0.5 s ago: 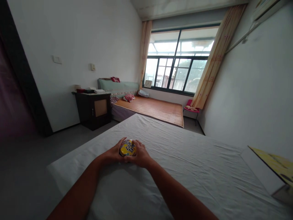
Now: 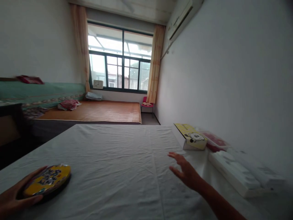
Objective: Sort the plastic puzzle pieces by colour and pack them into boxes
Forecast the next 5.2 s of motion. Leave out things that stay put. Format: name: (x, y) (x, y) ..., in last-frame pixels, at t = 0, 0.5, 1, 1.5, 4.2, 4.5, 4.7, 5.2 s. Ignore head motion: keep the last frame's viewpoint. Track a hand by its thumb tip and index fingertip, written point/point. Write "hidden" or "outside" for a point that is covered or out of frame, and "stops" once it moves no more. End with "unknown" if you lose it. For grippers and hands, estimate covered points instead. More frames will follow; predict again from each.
white box with moulded insert on top: (234, 172) (234, 172) (232, 170) hidden hidden hidden (12, 187) (12, 187)
white phone box lid: (259, 169) (259, 169) (257, 171) (245, 170) (74, 184) stops
yellow Mickey Mouse box: (190, 136) (190, 136) (190, 136) (190, 136) (190, 136) (188, 139) (185, 140) (140, 137)
right hand: (172, 167)/(169, 155) (279, 168)/(275, 169) (269, 170)/(258, 175) (254, 173)/(244, 171) (205, 137)/(203, 137) (200, 137)/(198, 140) (196, 140)/(196, 143) (148, 138)/(147, 139)

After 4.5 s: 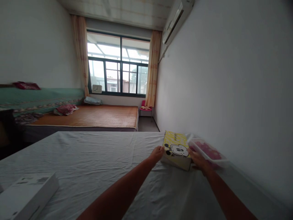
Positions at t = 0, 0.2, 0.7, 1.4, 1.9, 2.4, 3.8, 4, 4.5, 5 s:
yellow Mickey Mouse box: (176, 150) (172, 152) (113, 150) (33, 159) (24, 159) (31, 155) stops
clear plastic container: (208, 156) (208, 156) (208, 156) hidden hidden (205, 155) (184, 155) (139, 152) (70, 157) (66, 157)
clear plastic container lid: (209, 151) (209, 151) (209, 151) hidden hidden (205, 149) (184, 148) (139, 145) (70, 151) (66, 151)
bunch of red puzzle pieces: (209, 154) (209, 154) (209, 154) hidden hidden (205, 153) (184, 152) (139, 149) (70, 155) (66, 154)
left hand: (167, 145)/(168, 152) (160, 148)/(161, 156) (97, 144)/(100, 143) outside (43, 149)/(49, 141) (141, 166)/(144, 157) unknown
right hand: (188, 149)/(187, 153) (182, 153)/(183, 157) (120, 153)/(121, 154) (32, 155)/(34, 159) (102, 164)/(103, 165) (214, 149)/(213, 146) (193, 153)/(193, 154) (149, 151)/(149, 149) (72, 152)/(82, 152) (106, 162)/(109, 163)

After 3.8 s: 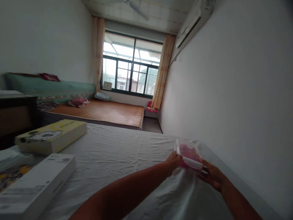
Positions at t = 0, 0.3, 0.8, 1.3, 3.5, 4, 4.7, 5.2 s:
clear plastic container: (189, 159) (146, 149) (84, 145) (81, 144) stops
clear plastic container lid: (189, 153) (147, 143) (85, 139) (82, 139) stops
bunch of red puzzle pieces: (189, 156) (146, 147) (84, 143) (81, 142) stops
right hand: (198, 159)/(198, 159) (156, 149)/(155, 149) (87, 141)/(95, 142) (116, 154)/(117, 155) (126, 186)/(125, 184) (126, 185)/(125, 183) (127, 186)/(125, 184) (129, 190)/(127, 187)

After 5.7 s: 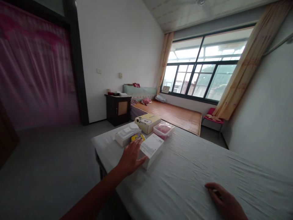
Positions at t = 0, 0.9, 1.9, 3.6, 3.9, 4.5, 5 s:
white phone box lid: (152, 149) (154, 147) (196, 171) (196, 171) (196, 171) (208, 167) (197, 151)
white phone box base: hidden hidden (156, 158) (157, 136) (167, 134) (181, 142) (191, 165)
bunch of green puzzle pieces: hidden hidden (156, 153) (154, 150) (159, 151) (153, 147) (153, 147)
right hand: (209, 190)/(206, 188) (152, 151)/(158, 138) (166, 162)/(164, 159) (163, 148)/(164, 139) (174, 142)/(177, 140) (210, 178)/(212, 166) (199, 159)/(201, 151)

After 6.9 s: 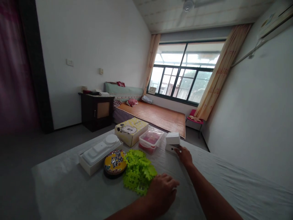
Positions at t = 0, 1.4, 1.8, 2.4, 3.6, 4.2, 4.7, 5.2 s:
clear plastic container: (151, 142) (151, 142) (151, 142) hidden (151, 136) (149, 134) (192, 187) (208, 210)
clear plastic container lid: (152, 136) hidden (151, 139) hidden (210, 206) (214, 209) (262, 184) (237, 178)
bunch of red puzzle pieces: (150, 141) (150, 141) (150, 141) hidden (147, 155) (150, 163) stops
left hand: (175, 193)/(180, 188) (173, 181)/(180, 179) (178, 197)/(184, 197) unknown

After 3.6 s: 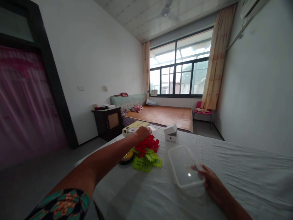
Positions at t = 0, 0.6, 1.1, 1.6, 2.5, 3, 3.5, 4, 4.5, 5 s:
clear plastic container: (147, 130) (143, 129) (176, 158) (191, 172) (190, 154) (181, 137) stops
clear plastic container lid: (185, 166) (186, 166) (219, 145) (208, 146) (190, 148) (181, 133) stops
bunch of red puzzle pieces: (147, 145) (149, 149) (149, 149) (149, 149) (149, 149) (149, 149) (149, 149) (149, 149) (150, 149) (154, 146)
left hand: (148, 133)/(148, 134) (148, 129)/(148, 131) (163, 149)/(162, 150) (173, 153)/(177, 161) (176, 157)/(175, 151) (177, 162)/(179, 158) (174, 163)/(178, 156) (127, 166)/(121, 150) (132, 160)/(124, 147) (128, 163)/(120, 148)
right hand: (198, 171)/(194, 166) (198, 170)/(194, 166) (228, 164)/(228, 162) unknown

